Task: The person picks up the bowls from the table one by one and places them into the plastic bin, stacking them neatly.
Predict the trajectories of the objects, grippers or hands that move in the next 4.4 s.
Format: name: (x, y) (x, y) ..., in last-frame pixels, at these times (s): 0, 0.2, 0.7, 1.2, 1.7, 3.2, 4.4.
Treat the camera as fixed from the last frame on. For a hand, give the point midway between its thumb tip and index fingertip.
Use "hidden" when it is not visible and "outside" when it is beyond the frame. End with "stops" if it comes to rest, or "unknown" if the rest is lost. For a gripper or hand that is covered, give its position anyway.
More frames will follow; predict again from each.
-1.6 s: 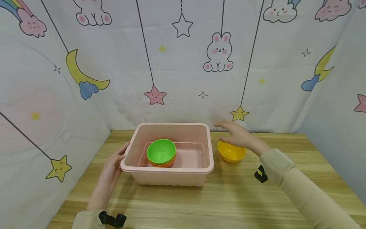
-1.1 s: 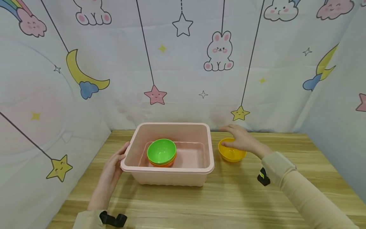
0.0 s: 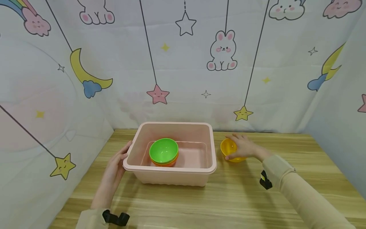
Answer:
yellow plastic bowl: (234, 150) (234, 150) (234, 150) (234, 150) (235, 149) (237, 145) (229, 139)
right hand: (222, 146) (222, 146) (222, 147) (222, 146) (223, 145) (226, 143) (218, 138)

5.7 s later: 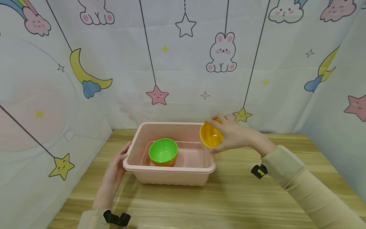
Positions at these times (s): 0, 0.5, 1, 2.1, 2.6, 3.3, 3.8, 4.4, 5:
yellow plastic bowl: (213, 134) (206, 133) (200, 135) (182, 131) (177, 131) (170, 134) (164, 134) (162, 137) (159, 140)
right hand: (203, 135) (196, 134) (189, 136) (173, 132) (169, 132) (161, 134) (157, 136) (153, 138) (150, 141)

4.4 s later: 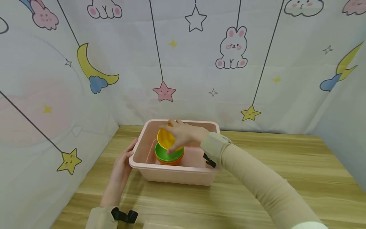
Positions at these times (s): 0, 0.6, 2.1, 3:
yellow plastic bowl: (169, 138) (167, 142) (168, 149) (169, 148)
right hand: (160, 140) (157, 143) (157, 148) (160, 144)

